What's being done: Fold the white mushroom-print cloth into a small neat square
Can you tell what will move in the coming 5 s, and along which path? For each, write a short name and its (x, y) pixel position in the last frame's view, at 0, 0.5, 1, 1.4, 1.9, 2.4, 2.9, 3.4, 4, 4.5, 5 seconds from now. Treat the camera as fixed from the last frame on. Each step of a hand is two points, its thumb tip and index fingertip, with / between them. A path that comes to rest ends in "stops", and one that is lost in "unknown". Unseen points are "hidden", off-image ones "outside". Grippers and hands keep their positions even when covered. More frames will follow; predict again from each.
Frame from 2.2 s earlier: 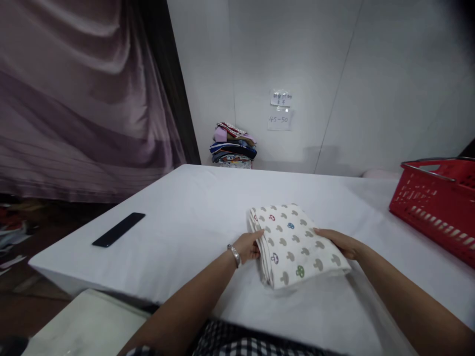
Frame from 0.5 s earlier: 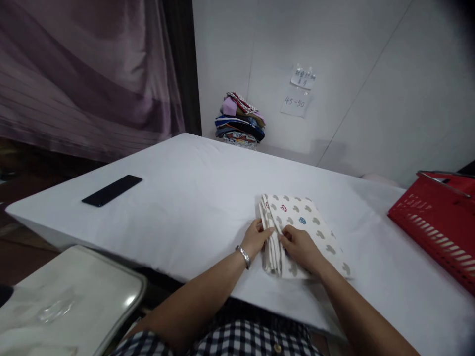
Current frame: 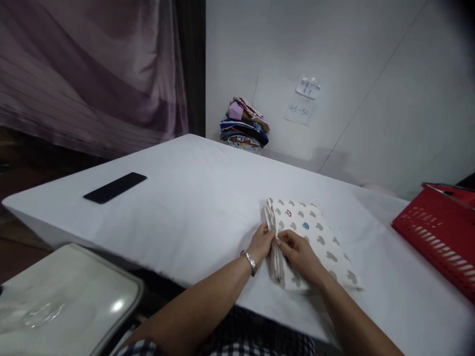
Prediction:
white mushroom-print cloth: (307, 240) (299, 251) (296, 251) (295, 251) (297, 251) (298, 251) (299, 249) (297, 247) (298, 246) (307, 243) (286, 218)
left hand: (276, 231)/(275, 227) (278, 232)/(276, 227) (278, 234)/(276, 227) (282, 238)/(277, 224) (280, 238)/(277, 226) (280, 237)/(277, 225) (281, 232)/(276, 222) (276, 233)/(275, 222) (282, 234)/(274, 220) unknown
right hand: (278, 241)/(277, 243) (279, 204)/(277, 208) (273, 202)/(270, 204) (269, 202)/(267, 204) (268, 212)/(271, 210) (270, 207)/(271, 210) (273, 215)/(276, 216) (275, 215)/(275, 214) (284, 222)/(276, 216) (319, 228)/(321, 230) (307, 212)/(313, 211)

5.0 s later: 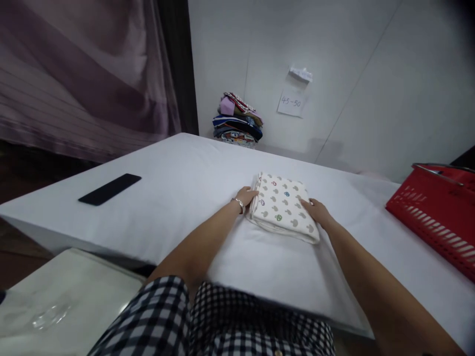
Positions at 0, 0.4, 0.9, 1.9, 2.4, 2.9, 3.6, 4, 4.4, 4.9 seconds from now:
left hand: (260, 192)/(252, 186) (254, 200)/(251, 203) (260, 214)/(253, 215) (259, 209)/(250, 215) (256, 202)/(249, 208) (254, 203)/(251, 205) (254, 194)/(251, 198) (260, 190)/(254, 193) (253, 191)/(251, 194) (260, 184)/(256, 186)
right hand: (302, 199)/(308, 198) (272, 215)/(268, 213) (263, 206)/(257, 206) (262, 208)/(254, 201) (263, 211)/(255, 209) (282, 202)/(277, 201) (286, 201)/(285, 198) (285, 200)/(286, 200) (288, 198)/(289, 194) (289, 197)/(290, 193)

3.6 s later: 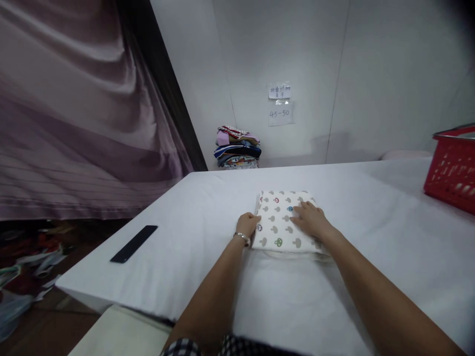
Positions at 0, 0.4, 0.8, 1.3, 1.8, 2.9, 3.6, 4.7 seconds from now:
left hand: (260, 218)/(257, 223) (264, 212)/(259, 217) (259, 213)/(257, 218) (264, 204)/(260, 208) (267, 199)/(261, 204) (261, 194)/(260, 199) (262, 210)/(259, 215) (264, 228)/(256, 233)
right hand: (293, 217)/(294, 213) (293, 216)/(296, 215) (295, 213)/(297, 207) (297, 212)/(299, 206) (299, 210)/(302, 200) (300, 210)/(303, 200) (299, 209)/(303, 200) (310, 210)/(315, 203)

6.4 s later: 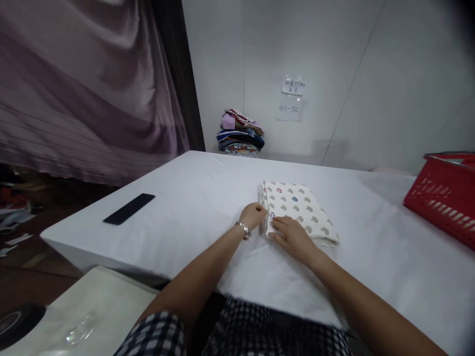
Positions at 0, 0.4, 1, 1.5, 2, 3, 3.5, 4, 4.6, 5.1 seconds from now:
white mushroom-print cloth: (295, 211) (296, 211) (296, 211) (296, 211) (295, 212) (294, 211) (290, 211) (300, 217) (311, 216) (309, 216)
left hand: (267, 212)/(264, 215) (271, 206)/(268, 211) (273, 200)/(267, 204) (270, 196)/(265, 199) (265, 191)/(262, 194) (267, 190)/(257, 187) (269, 198)/(259, 191) (276, 208)/(264, 201) (266, 202)/(268, 195) (268, 203)/(273, 201)
right hand: (272, 233)/(270, 230) (271, 237)/(266, 230) (271, 238)/(262, 229) (271, 241)/(260, 230) (276, 241)/(265, 225) (273, 242)/(263, 225) (303, 221)/(299, 210) (332, 216)/(332, 206) (307, 226)/(302, 222) (308, 230)/(306, 232)

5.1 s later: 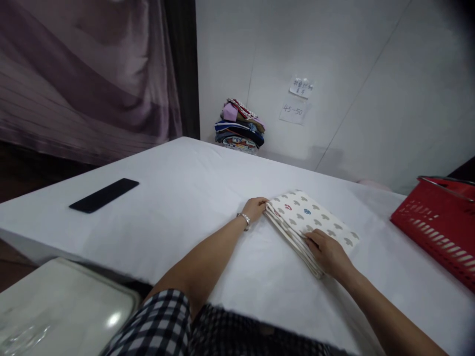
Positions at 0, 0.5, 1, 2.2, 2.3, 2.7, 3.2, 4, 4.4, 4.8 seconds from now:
left hand: (266, 205)/(270, 204) (263, 205)/(267, 203) (267, 208)/(270, 202) (270, 205)/(268, 199) (271, 208)/(269, 199) (272, 204)/(271, 200) (276, 215)/(271, 204) (276, 210)/(271, 204) (270, 211)/(268, 203) (266, 208)/(274, 205)
right hand: (307, 239)/(303, 241) (307, 246)/(303, 246) (307, 246)/(304, 248) (306, 251)/(304, 246) (307, 250)/(305, 245) (311, 245)/(307, 244) (309, 242)/(308, 243) (305, 251)/(302, 244) (307, 250)/(301, 245) (305, 246)/(302, 244)

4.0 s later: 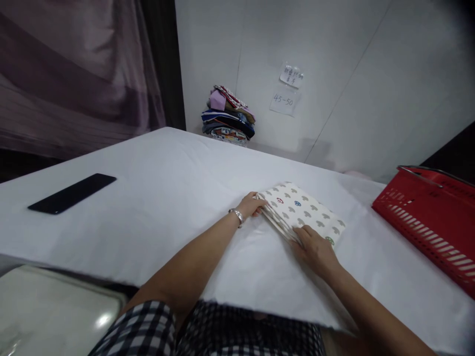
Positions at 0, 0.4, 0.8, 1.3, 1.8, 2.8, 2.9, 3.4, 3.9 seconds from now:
left hand: (268, 203)/(262, 197) (261, 203)/(259, 195) (257, 201)/(265, 198) (255, 199)/(263, 200) (259, 203)/(267, 200) (262, 207)/(265, 210) (262, 206)/(265, 209) (268, 204)/(264, 210) (264, 205)/(256, 192)
right hand: (296, 240)/(293, 234) (297, 239)/(292, 235) (296, 236)/(293, 234) (298, 238)/(293, 240) (295, 239)/(291, 233) (294, 244)/(285, 235) (293, 244)/(283, 236) (302, 220)/(293, 218) (280, 230)/(277, 210)

